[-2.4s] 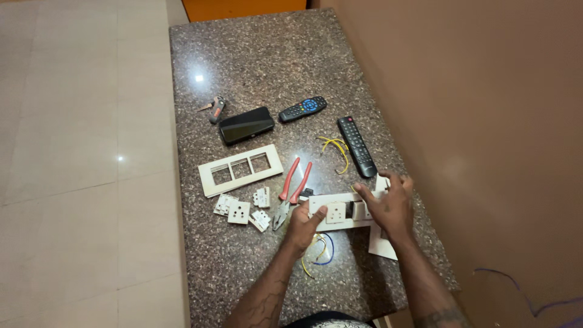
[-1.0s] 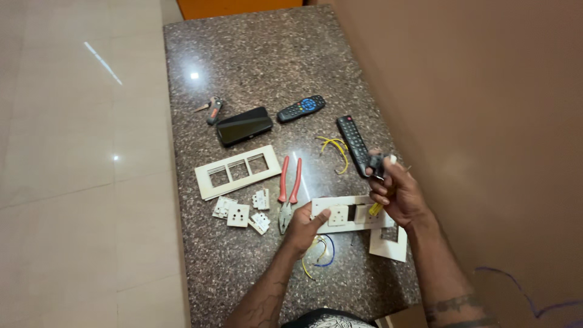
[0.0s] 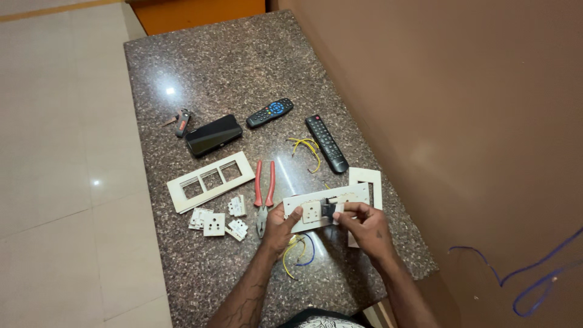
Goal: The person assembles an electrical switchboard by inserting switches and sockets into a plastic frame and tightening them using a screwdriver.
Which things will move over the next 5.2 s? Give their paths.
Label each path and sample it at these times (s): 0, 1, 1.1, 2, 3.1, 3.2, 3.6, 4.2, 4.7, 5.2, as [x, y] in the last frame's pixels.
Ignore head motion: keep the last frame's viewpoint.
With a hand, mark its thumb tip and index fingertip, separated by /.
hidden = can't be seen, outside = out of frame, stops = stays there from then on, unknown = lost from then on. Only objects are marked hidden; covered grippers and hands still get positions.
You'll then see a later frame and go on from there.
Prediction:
white switchboard plate with sockets: [327, 208] [327, 207] [327, 207] [323, 211] [321, 208] [321, 210] [322, 210] [319, 209] [316, 210] [356, 210]
black and white switch module: [332, 210] [326, 207] [325, 207] [324, 213] [323, 210] [323, 212] [324, 210] [320, 209] [321, 209] [351, 207]
left hand: [300, 207]/[305, 202] [300, 207]/[305, 201] [301, 208]/[305, 202] [301, 207]/[305, 200] [299, 205]/[303, 199] [299, 205]/[304, 199] [299, 204]/[304, 200] [292, 205]/[298, 200] [285, 201]/[297, 197] [296, 242]/[281, 209]
right hand: [336, 214]/[337, 207] [321, 213]/[332, 208] [320, 213]/[332, 219] [318, 209]/[331, 199] [320, 212]/[325, 202] [319, 209]/[327, 194] [320, 222]/[325, 195] [318, 220]/[328, 185] [324, 238]/[322, 192] [363, 199]/[349, 194]

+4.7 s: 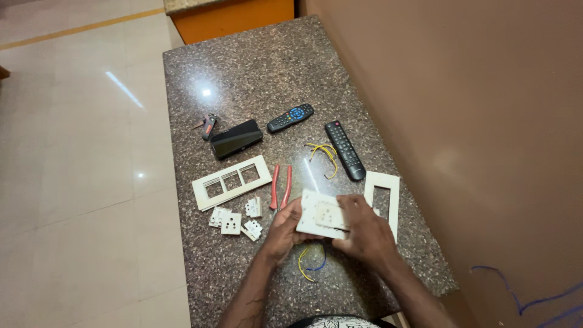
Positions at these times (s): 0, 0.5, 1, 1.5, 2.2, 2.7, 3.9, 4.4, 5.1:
white switchboard plate with sockets: [332, 217] [374, 219] [377, 227] [386, 231] [379, 227] [334, 227] [319, 233] [325, 235] [324, 231]
black and white switch module: [336, 216] [368, 215] [372, 224] [383, 229] [378, 227] [330, 225] [316, 232] stops
yellow screwdriver: hidden hidden hidden hidden [385, 259] [344, 279] [372, 288] [357, 281] [333, 268]
tape roll with orange label: hidden [303, 232] [325, 234] [328, 235] [328, 235] hidden hidden hidden hidden
bunch of yellow and blue wires: [312, 261] [312, 261] [312, 261] [312, 261] [312, 285] [300, 292] stops
short yellow jumper wire: hidden [352, 216] [356, 225] [367, 229] [369, 228] [313, 217] [301, 223] [304, 223] [316, 221]
left hand: [300, 206]/[313, 202] [311, 247]/[298, 213] [330, 248]/[322, 219] [312, 247]/[307, 225] [300, 281]/[305, 276] [295, 249]/[291, 229] [295, 247]/[281, 232] [309, 230]/[299, 220] [314, 225]/[314, 222]
right hand: [338, 245]/[339, 198] [381, 209]/[367, 202] [389, 210]/[372, 210] [400, 215]/[384, 212] [405, 222]/[385, 217] [352, 230]/[349, 240] [357, 235]/[361, 249] [329, 257]/[328, 259] [332, 222]/[333, 222]

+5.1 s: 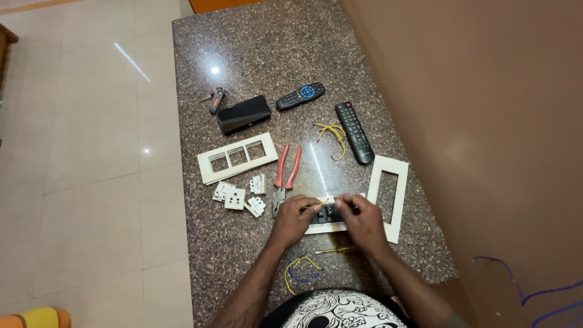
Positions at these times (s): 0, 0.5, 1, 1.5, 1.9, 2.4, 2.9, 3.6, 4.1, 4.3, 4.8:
short yellow jumper wire: [320, 204] [317, 205] [318, 204] [320, 202] [320, 203] [321, 202] [319, 201] [308, 210] [305, 208] [305, 210] hidden
right hand: [336, 205]/[337, 206] [330, 206]/[327, 207] [329, 205]/[330, 205] [327, 201]/[334, 204] [329, 207]/[330, 200] [330, 202]/[329, 196] [331, 199]/[331, 197] [327, 220]/[331, 206] stops

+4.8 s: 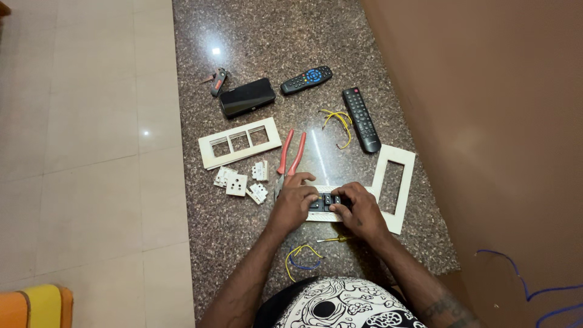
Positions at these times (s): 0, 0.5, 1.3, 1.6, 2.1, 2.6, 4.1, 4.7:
yellow screwdriver: [337, 239] [337, 239] [337, 239] [337, 239] [337, 239] [337, 239] [348, 236] [348, 203]
left hand: [314, 197]/[316, 195] [316, 196]/[318, 196] [319, 199]/[319, 197] [321, 200]/[320, 200] [320, 199]/[320, 198] [320, 198]/[321, 197] [322, 206]/[319, 200] [323, 206]/[320, 199]
right hand: [332, 208]/[335, 194] [333, 206]/[336, 193] [333, 208]/[336, 194] [335, 207]/[337, 194] [335, 207]/[338, 194] [335, 207]/[337, 194] [353, 244]/[358, 233] [339, 203]/[349, 197]

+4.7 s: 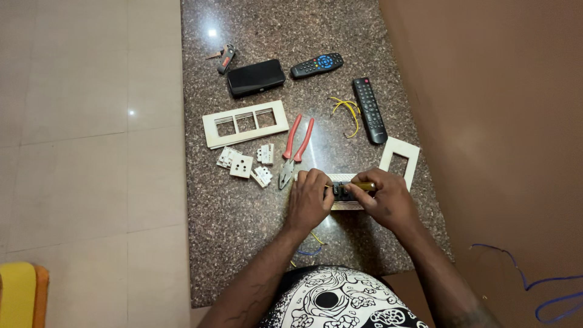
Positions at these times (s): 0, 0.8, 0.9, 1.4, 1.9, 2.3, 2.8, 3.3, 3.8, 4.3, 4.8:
yellow screwdriver: [361, 187] [346, 177] [348, 174] [343, 175] [345, 173] [345, 170] [343, 172] hidden hidden hidden hidden
left hand: [330, 191]/[327, 184] [330, 191]/[327, 182] [331, 191]/[327, 182] [329, 192]/[325, 180] [330, 191]/[327, 181] [330, 190]/[326, 180] [336, 202]/[332, 176] [340, 203]/[325, 176] [339, 203]/[332, 179] [340, 206]/[329, 183] [339, 200]/[320, 178]
right hand: [349, 188]/[358, 183] [338, 179]/[337, 163] [340, 179]/[340, 160] [334, 181]/[334, 156] [339, 178]/[336, 155] [340, 176]/[339, 152] [336, 175]/[338, 158] [334, 180]/[323, 181] [331, 178]/[336, 177] [330, 177]/[334, 180] [331, 184]/[339, 183]

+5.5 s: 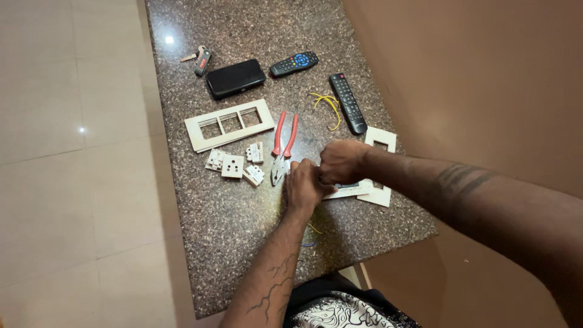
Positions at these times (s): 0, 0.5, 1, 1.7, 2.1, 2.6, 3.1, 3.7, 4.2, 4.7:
left hand: [335, 192]/[315, 174] [333, 192]/[318, 174] [336, 192]/[320, 177] [337, 194]/[315, 173] [337, 193]/[316, 173] [338, 193]/[319, 174] [322, 183]/[320, 175] [320, 173]/[312, 172] [322, 169]/[314, 172] [325, 168]/[319, 167]
right hand: [330, 176]/[341, 173] [326, 178]/[341, 169] [334, 177]/[336, 176] [328, 178]/[340, 173] [333, 176]/[341, 175] [331, 181]/[332, 176] [339, 198]/[342, 172] [336, 194]/[340, 169] [337, 194]/[341, 170] [340, 190]/[342, 167]

